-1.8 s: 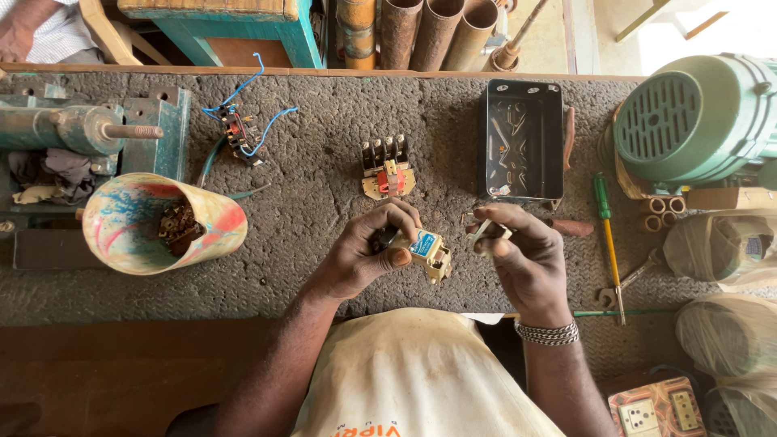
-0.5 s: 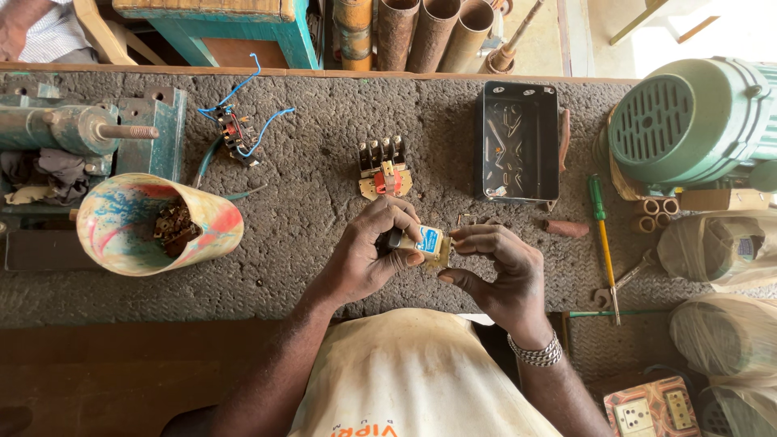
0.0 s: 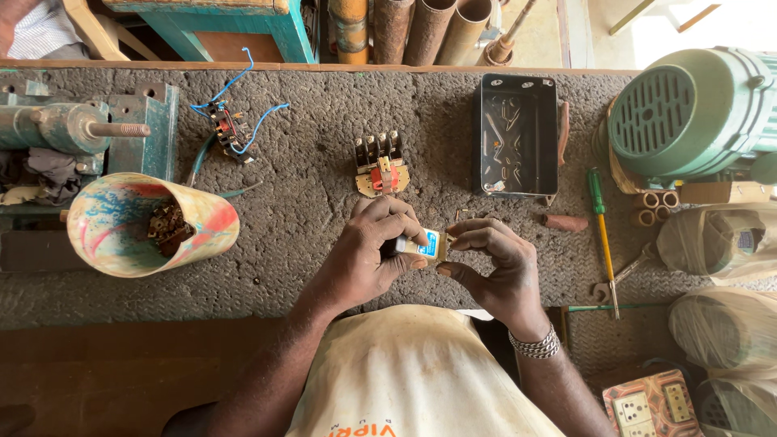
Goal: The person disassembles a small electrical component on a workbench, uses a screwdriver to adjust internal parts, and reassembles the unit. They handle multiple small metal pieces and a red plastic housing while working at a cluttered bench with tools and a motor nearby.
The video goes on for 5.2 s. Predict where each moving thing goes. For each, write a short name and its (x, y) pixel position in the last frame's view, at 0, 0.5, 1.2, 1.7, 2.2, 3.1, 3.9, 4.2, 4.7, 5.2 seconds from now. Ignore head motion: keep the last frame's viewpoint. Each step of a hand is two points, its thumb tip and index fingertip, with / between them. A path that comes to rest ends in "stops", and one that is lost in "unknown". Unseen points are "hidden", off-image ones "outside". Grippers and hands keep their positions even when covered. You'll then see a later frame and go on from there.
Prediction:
brass switch mechanism with blue label: (425, 244) (421, 238) (424, 235) (425, 237) (422, 233) (420, 237) (409, 243) (403, 258) (399, 274) (410, 250)
left hand: (427, 265)/(419, 240) (414, 256)/(411, 235) (422, 254)/(419, 232) (412, 242)/(419, 230) (407, 243)/(411, 233) (412, 256)/(410, 237) (395, 269)/(397, 240) (374, 283)/(382, 251) (375, 302)/(377, 266) (385, 279)/(388, 246)
right hand: (439, 272)/(455, 249) (444, 273)/(446, 239) (444, 266)/(449, 239) (441, 273)/(445, 239) (431, 277)/(441, 224) (430, 280)/(441, 227) (434, 289)/(448, 226) (431, 309)/(441, 244) (404, 314)/(438, 268) (451, 293)/(468, 225)

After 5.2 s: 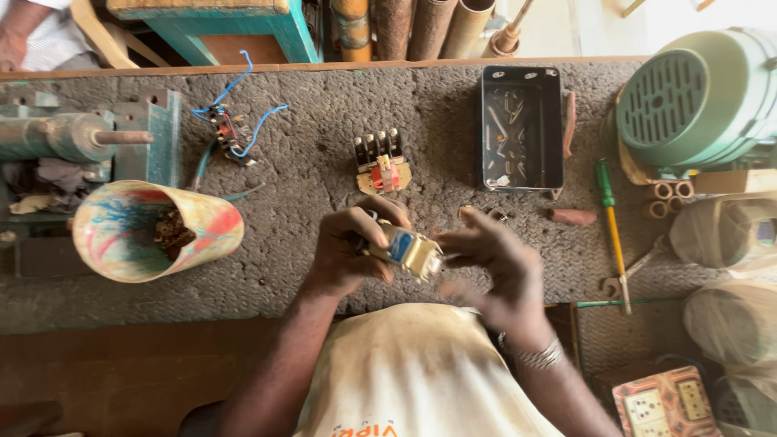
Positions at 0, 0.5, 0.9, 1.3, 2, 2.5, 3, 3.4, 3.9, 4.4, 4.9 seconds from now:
brass switch mechanism with blue label: (406, 249) (398, 215) (405, 216) (415, 216) (414, 213) (414, 210) (414, 221) (413, 223) (413, 226) (404, 219) (391, 221)
thin metal wire clip: (463, 207) (461, 206) (464, 211) (448, 224) (447, 225) (446, 227) (446, 231) (442, 233) (441, 237) (437, 242) (453, 223)
left hand: (380, 279)/(383, 245) (395, 235)/(384, 216) (405, 236)/(391, 218) (424, 238)/(404, 221) (421, 232)/(403, 217) (412, 227)/(399, 216) (415, 240)/(401, 227) (417, 243)/(401, 231) (418, 246)/(401, 234) (400, 239)/(390, 227) (379, 243)/(372, 204)
right hand: (448, 292)/(466, 221) (472, 210)/(470, 205) (466, 213)/(465, 205) (451, 239)/(452, 229) (448, 236)/(456, 230) (440, 234)/(466, 234) (441, 237)/(463, 239) (438, 239)/(461, 243) (436, 242)/(459, 251) (455, 231)/(458, 224) (474, 217)/(476, 212)

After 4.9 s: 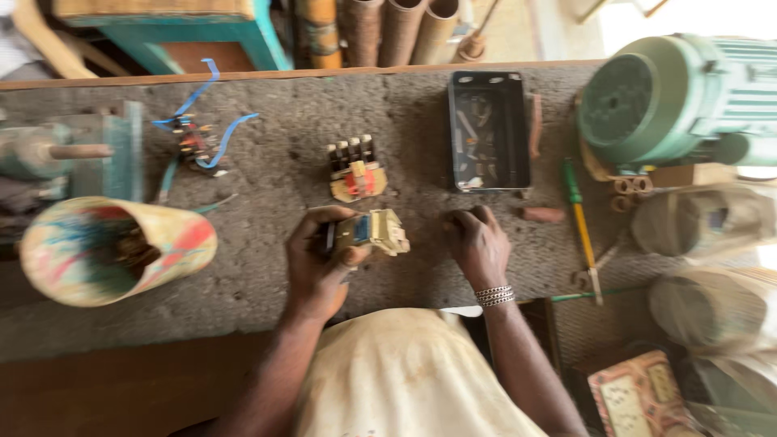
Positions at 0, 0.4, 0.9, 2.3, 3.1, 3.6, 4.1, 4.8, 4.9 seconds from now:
brass switch mechanism with blue label: (368, 231) (370, 247) (372, 248) (383, 253) (387, 256) (387, 257) (388, 269) (403, 290) (403, 290)
thin metal wire clip: (430, 229) (440, 217) (433, 236) (433, 228) (432, 228) (432, 229) (449, 237) (443, 280) (438, 278)
left hand: (357, 252)/(348, 215) (352, 272)/(352, 227) (364, 280)/(352, 233) (397, 275)/(372, 241) (400, 279)/(376, 244) (403, 279)/(376, 243) (403, 290)/(374, 249) (410, 294)/(394, 267) (409, 296)/(394, 267)
right hand: (451, 222)/(452, 217) (444, 221)/(446, 218) (445, 240)/(441, 237) (417, 280)/(422, 249) (422, 292)/(425, 240) (421, 292)/(425, 242) (460, 249)/(457, 239) (457, 277)/(448, 272) (454, 285)/(444, 278)

